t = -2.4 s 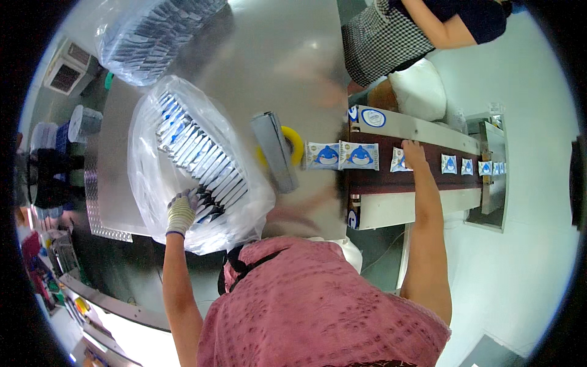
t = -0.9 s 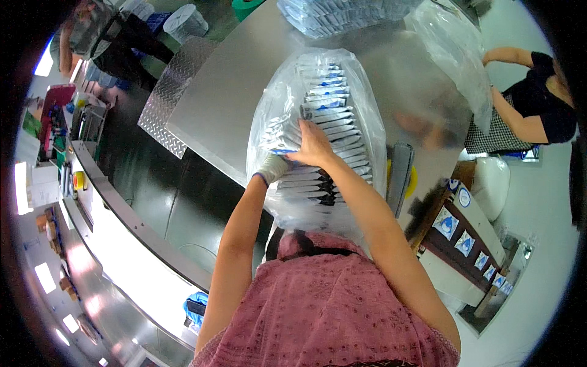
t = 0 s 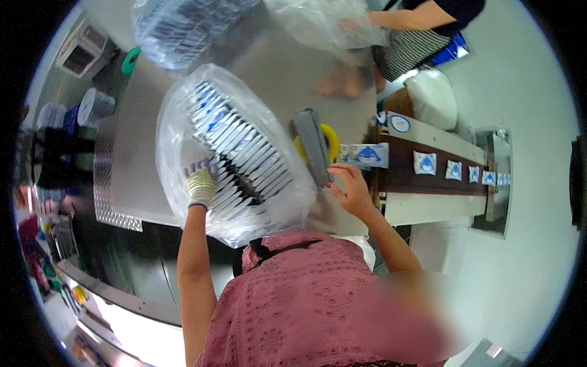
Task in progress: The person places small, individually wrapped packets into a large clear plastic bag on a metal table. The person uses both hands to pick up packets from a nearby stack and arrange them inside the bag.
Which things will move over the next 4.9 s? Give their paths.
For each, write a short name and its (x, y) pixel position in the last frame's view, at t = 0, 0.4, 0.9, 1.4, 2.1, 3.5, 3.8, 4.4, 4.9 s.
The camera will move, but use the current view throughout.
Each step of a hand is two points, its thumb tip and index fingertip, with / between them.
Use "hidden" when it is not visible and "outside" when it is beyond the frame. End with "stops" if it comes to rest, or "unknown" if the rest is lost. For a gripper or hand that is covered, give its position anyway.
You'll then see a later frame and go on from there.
stack of blue and white packets: hidden (475, 169) (475, 169) (439, 162) (360, 169) (204, 153) (202, 154) hidden hidden
stack of blue and white packets: hidden hidden hidden hidden hidden hidden hidden (465, 171) (446, 168)
left hand: (213, 167)/(207, 160) (209, 168)/(201, 161) (204, 171)/(196, 164) (205, 172)/(197, 164) (211, 170)/(203, 163) (195, 149)/(193, 146) (206, 147)/(197, 139) (201, 149)/(188, 138) (195, 154)/(185, 143)
right hand: (331, 188)/(333, 172) (418, 178)/(418, 174) (438, 165)/(438, 158) (431, 170)/(431, 155) (353, 181)/(355, 158) (216, 179)/(204, 155) (268, 192)/(263, 173) (417, 179)/(416, 175) (439, 163)/(440, 159)

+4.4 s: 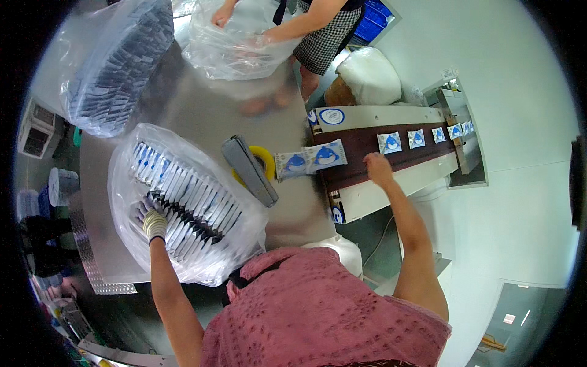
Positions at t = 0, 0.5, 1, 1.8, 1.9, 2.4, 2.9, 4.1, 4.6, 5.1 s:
stack of blue and white packets: (416, 139) (396, 143) (352, 153) (296, 201) (295, 183) (104, 194) (128, 197) hidden hidden hidden
stack of blue and white packets: hidden hidden hidden hidden hidden hidden hidden (410, 138) (384, 146) (299, 162)
left hand: (157, 204)/(144, 198) (155, 211)/(143, 202) (157, 212)/(144, 204) (147, 201)/(149, 201) (148, 198)/(152, 199) (140, 197)/(145, 193) (141, 193)/(135, 187) (172, 215)/(160, 204) stops
right hand: (369, 164)/(367, 161) (390, 140)/(390, 135) (356, 160)/(353, 148) (308, 202)/(312, 179) (306, 183)/(308, 163) (135, 200)/(127, 170) (153, 214)/(139, 188) (400, 152)/(400, 149) (387, 144)/(386, 135) (312, 167)/(301, 152)

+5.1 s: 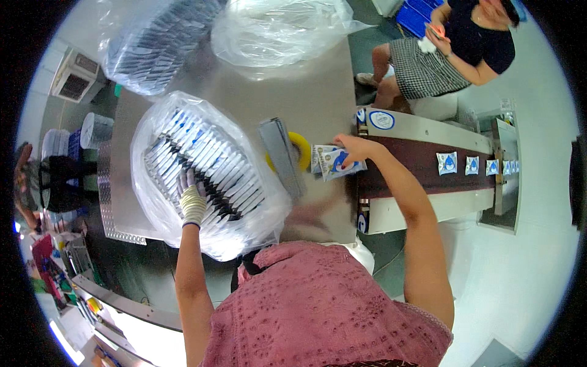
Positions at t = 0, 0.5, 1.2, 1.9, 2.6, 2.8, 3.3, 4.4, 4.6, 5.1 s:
large clear plastic bag of packets: (207, 174) (207, 174) (207, 174) (208, 177) (194, 162) (185, 158) (207, 164) (191, 179) (194, 175) (204, 173)
stack of blue and white packets: (337, 161) (329, 199) (148, 139) (144, 131) (154, 147) (162, 132) hidden hidden hidden hidden
stack of blue and white packets: hidden hidden hidden hidden hidden hidden hidden (375, 169) (375, 169) (361, 161)
left hand: (199, 184)/(189, 170) (188, 174)/(183, 160) (158, 140)/(158, 135) (155, 149)/(159, 146) (131, 147)/(128, 146) (126, 136)/(123, 131) (155, 152)/(159, 148) (190, 243)/(186, 236) (187, 227)/(188, 220) (260, 216)/(253, 213)
right hand: (349, 168)/(341, 151) (335, 207)/(344, 182) (160, 132)/(162, 132) (157, 144)/(155, 120) (174, 145)/(159, 129) (176, 136)/(167, 124) (205, 94)/(214, 96) (247, 269)/(242, 258) (253, 251)/(244, 231) (362, 158)/(350, 138)

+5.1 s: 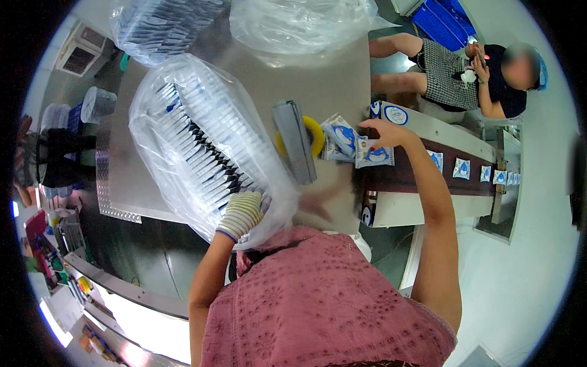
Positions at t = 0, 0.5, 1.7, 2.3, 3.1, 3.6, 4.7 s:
large clear plastic bag of packets: (211, 151) (211, 152) (205, 158) (226, 153) stops
stack of blue and white packets: (374, 152) (330, 169) (273, 208) (286, 206) hidden hidden hidden
stack of blue and white packets: hidden hidden (345, 154) (345, 154) (335, 160) (334, 100) (256, 183)
left hand: (267, 200)/(259, 196) (260, 206)/(256, 198) (266, 245)/(262, 241) (281, 208)/(275, 188) (281, 212)/(272, 192) (282, 214)/(274, 192) (241, 167)/(240, 159)
right hand: (374, 149)/(363, 128) (340, 182)/(341, 155) (275, 210)/(265, 198) (363, 178)/(364, 167) (343, 178)/(346, 153) (330, 99)/(333, 99) (266, 196)/(252, 167)

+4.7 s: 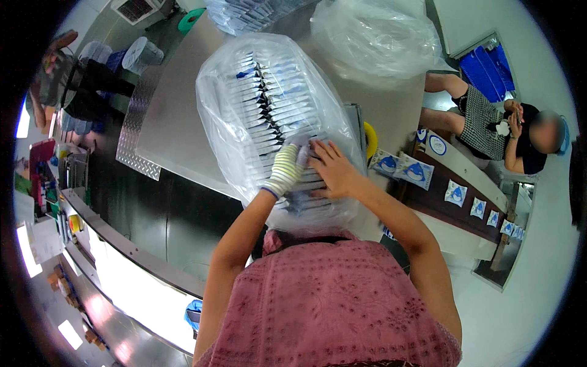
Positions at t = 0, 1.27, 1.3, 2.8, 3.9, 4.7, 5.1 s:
stack of blue and white packets: hidden (467, 201) (463, 200) (361, 218) (309, 131) hidden hidden
left hand: (305, 150)/(303, 144) (309, 160)/(306, 152) (309, 161)/(305, 152) (316, 163)/(314, 149) (302, 124)/(298, 117) (304, 132)/(301, 118) (298, 140)/(296, 119)
right hand: (317, 185)/(314, 154) (452, 189)/(452, 186) (456, 192)/(456, 187) (358, 223)/(367, 206) (328, 122)/(337, 105) (337, 148)/(330, 144) (388, 167)/(389, 160)

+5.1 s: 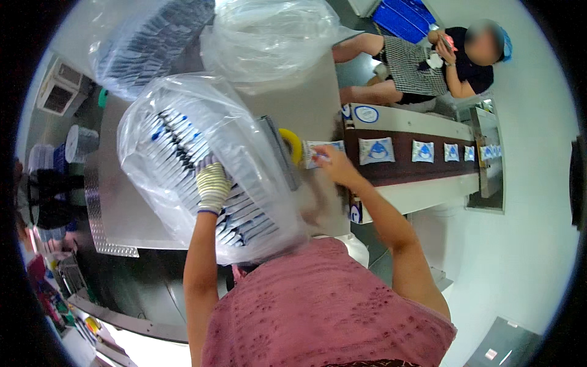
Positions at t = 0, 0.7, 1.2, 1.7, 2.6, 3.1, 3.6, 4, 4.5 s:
stack of blue and white packets: (376, 150) (353, 146) (310, 192) (89, 233) (200, 137) hidden hidden hidden hidden
stack of blue and white packets: hidden hidden hidden hidden (417, 150) (417, 150) (390, 153) (364, 153) (323, 154)
left hand: (225, 173)/(215, 156) (222, 174)/(212, 158) (229, 167)/(218, 152) (226, 162)/(222, 153) (209, 139)/(197, 130) (203, 140)/(193, 131) stops
right hand: (319, 158)/(318, 150) (348, 157)/(345, 142) (325, 203)/(324, 178) (249, 199)/(224, 147) (296, 130)/(293, 120) (294, 160)/(292, 156) (388, 145)/(385, 136) (377, 154)/(373, 138) (387, 156)/(385, 141)

